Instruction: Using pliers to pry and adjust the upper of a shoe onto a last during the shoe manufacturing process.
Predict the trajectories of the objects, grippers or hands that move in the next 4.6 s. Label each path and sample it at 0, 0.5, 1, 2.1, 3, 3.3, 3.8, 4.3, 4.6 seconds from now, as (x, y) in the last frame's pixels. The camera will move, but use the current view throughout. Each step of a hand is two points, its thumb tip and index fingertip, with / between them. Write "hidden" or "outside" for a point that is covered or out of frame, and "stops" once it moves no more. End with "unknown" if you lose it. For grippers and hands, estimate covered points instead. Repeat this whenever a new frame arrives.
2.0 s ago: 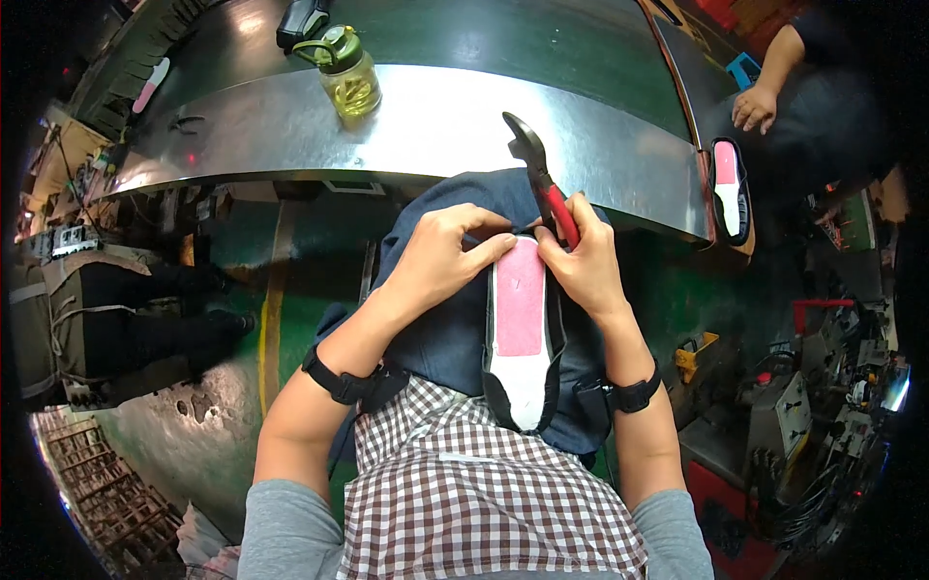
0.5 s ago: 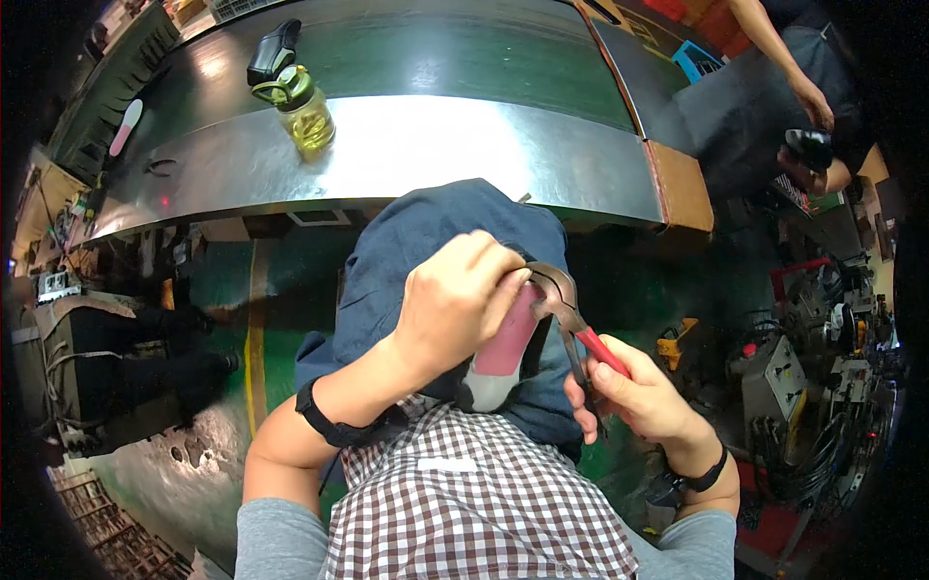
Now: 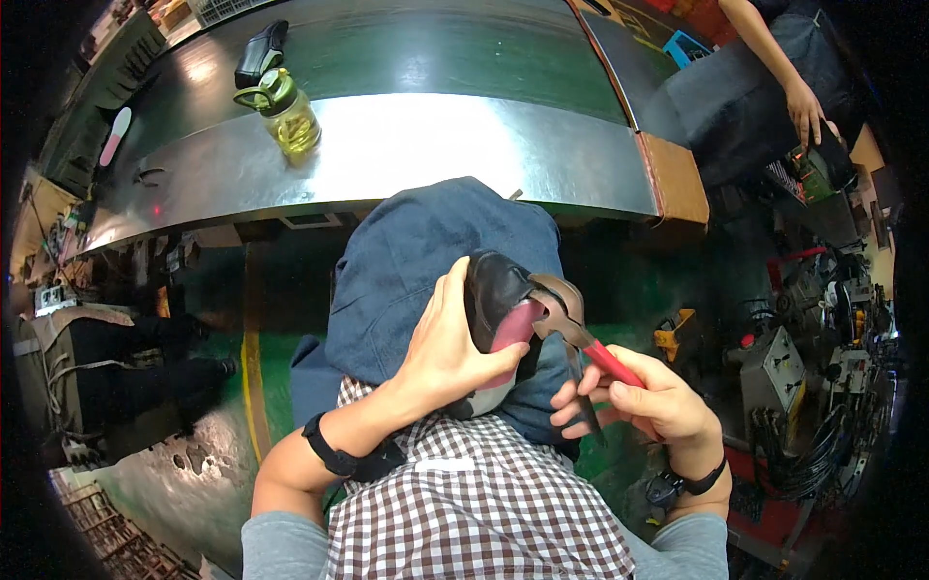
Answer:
red-handled lasting pliers: (575, 335) (538, 352) (550, 407) (519, 355) (483, 326) (483, 320) (483, 317) (495, 342) (517, 394)
black shoe on last with pink and white insole: (499, 328) (481, 322) (496, 357) (445, 333) (419, 340) (418, 338) (417, 338) (425, 359) (456, 427)
left hand: (515, 347)/(464, 256) (491, 350)/(435, 261) (501, 390)/(439, 292) (450, 345)/(388, 266) (417, 401)/(393, 359) (418, 402)/(405, 363) (424, 402)/(420, 384) (422, 422)/(424, 405) (419, 434)/(430, 381)
right hand: (606, 382)/(588, 386) (526, 387)/(530, 384) (505, 408)/(517, 392) (527, 401)/(530, 382) (478, 373)/(492, 359) (478, 373)/(479, 350) (476, 372)/(479, 347) (487, 406)/(499, 376) (495, 436)/(494, 398)

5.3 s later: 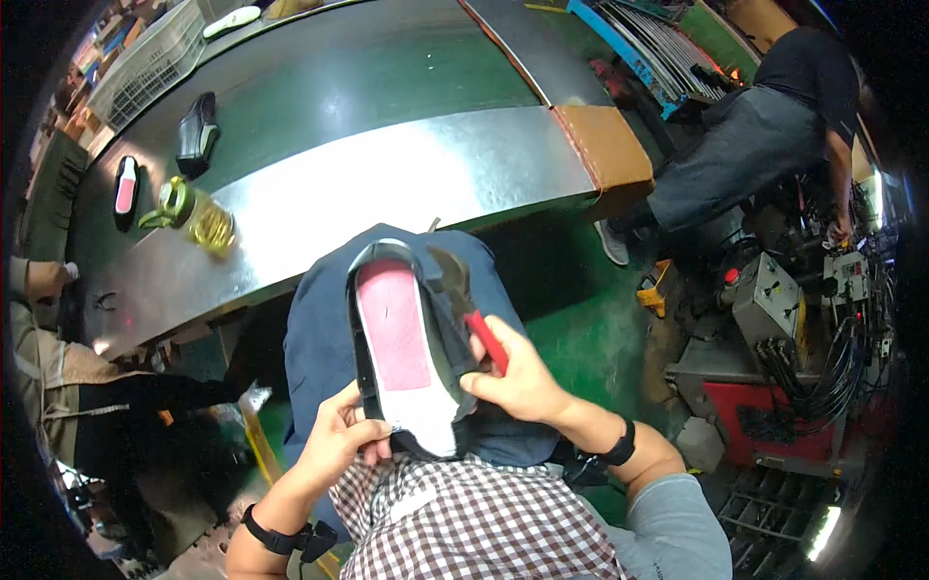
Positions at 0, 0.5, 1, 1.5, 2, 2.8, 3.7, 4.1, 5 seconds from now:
red-handled lasting pliers: (467, 309) (633, 101) (645, 114) (580, 263) (562, 245) (434, 303) (444, 331) (438, 335) (446, 363)
black shoe on last with pink and white insole: (405, 348) (587, 139) (588, 122) (588, 122) (588, 122) (588, 122) hidden hidden hidden
black shoe on last with pink and white insole: (197, 133) (197, 133) (197, 133) (199, 139) (250, 129) (407, 373) (393, 378) stops
left hand: (388, 424)/(391, 378) (306, 262)/(284, 229) (261, 141)/(216, 139) (219, 153)/(177, 173) (236, 108)/(255, 126) (343, 394)/(344, 370) (379, 436)/(371, 437) (389, 436)/(388, 453) (401, 453)/(382, 472)
right hand: (460, 379)/(475, 348) (618, 130)/(625, 121) (629, 121)/(635, 122) (560, 280)/(565, 267) (539, 270)/(546, 256) (426, 335)/(441, 335) (436, 385)/(448, 370) (435, 390)/(443, 372) (447, 412)/(456, 388)

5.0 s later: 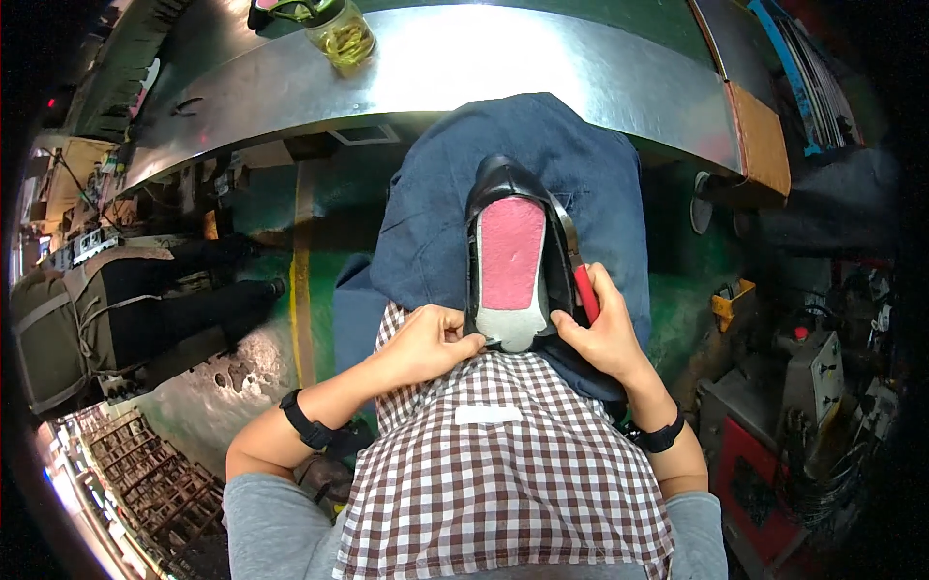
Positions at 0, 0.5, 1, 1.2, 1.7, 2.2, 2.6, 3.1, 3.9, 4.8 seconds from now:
red-handled lasting pliers: (576, 262) (597, 261) (591, 246) (595, 240) (597, 231) (596, 233) (591, 227) (582, 286) (597, 306) (590, 323)
black shoe on last with pink and white insole: (511, 258) (520, 259) (518, 257) (518, 257) (523, 258) (524, 257) (525, 259) (520, 251) (520, 241) (520, 251)
left hand: (482, 339)/(450, 353) (521, 227)/(517, 148) (498, 176)/(496, 162) (502, 163)/(496, 160) (517, 155)/(508, 156) (521, 162)/(512, 161) (522, 170)/(514, 164) (536, 271)/(463, 158) (534, 291)/(497, 185) (534, 302)/(459, 187)
right hand: (554, 313)/(574, 292) (606, 307)/(580, 286) (603, 286)/(577, 270) (605, 283)/(581, 267) (608, 278)/(588, 265) (610, 271)/(588, 268) (598, 263)/(592, 285) (558, 316)/(573, 318) (578, 339)/(570, 321) (563, 345)/(569, 339)

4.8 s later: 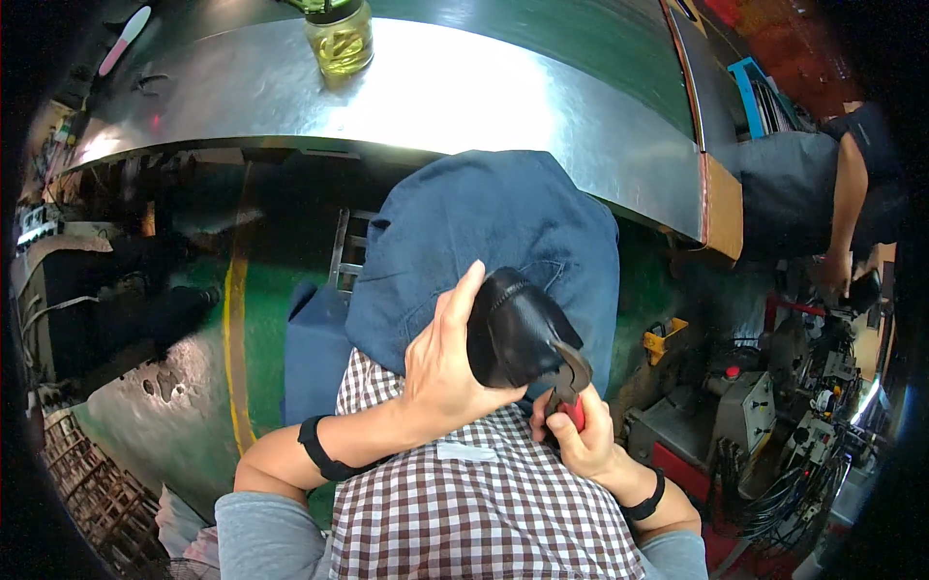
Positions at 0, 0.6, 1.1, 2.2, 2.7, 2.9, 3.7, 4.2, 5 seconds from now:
red-handled lasting pliers: (569, 391) (593, 437) (591, 436) (561, 302) (559, 300) (550, 301) (538, 302) (563, 254) (560, 255)
black shoe on last with pink and white insole: (520, 331) (548, 395) (523, 376) (464, 315) (453, 320) (450, 320) (441, 326) (449, 312) (454, 314)
left hand: (521, 372)/(472, 262) (536, 397)/(498, 311) (511, 392)/(492, 316) (478, 345)/(502, 270) (479, 303)/(493, 283) (466, 298)/(479, 285) (461, 286)/(481, 270) (472, 204)/(478, 194) (466, 210)/(515, 180)
right hand: (546, 413)/(547, 403) (534, 434)/(545, 419) (592, 453)/(581, 442) (511, 345)/(538, 319) (518, 339)/(536, 322) (516, 343)/(534, 327) (525, 340)/(539, 323) (532, 297)/(554, 297) (532, 299)/(557, 296)

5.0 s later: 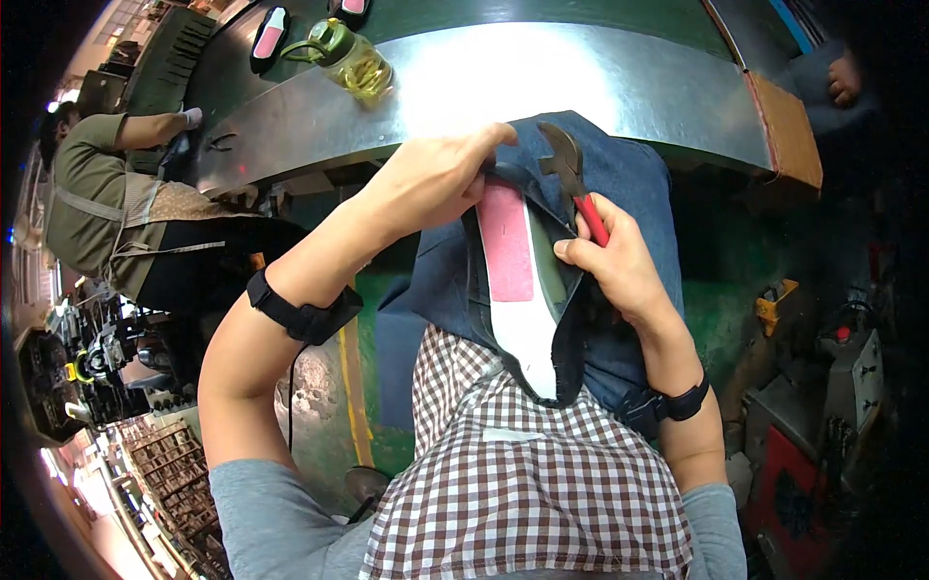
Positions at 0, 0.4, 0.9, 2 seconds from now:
red-handled lasting pliers: (576, 194) (597, 151) (631, 128) (841, 167)
black shoe on last with pink and white insole: (521, 284) (562, 271) (559, 252) (787, 129)
left hand: (477, 173)/(506, 134) (488, 131)/(507, 105) (526, 106)/(543, 78) (376, 8)/(331, 39)
right hand: (557, 244)/(585, 237) (585, 189)/(612, 183) (620, 181)/(638, 171) (831, 145)/(832, 148)

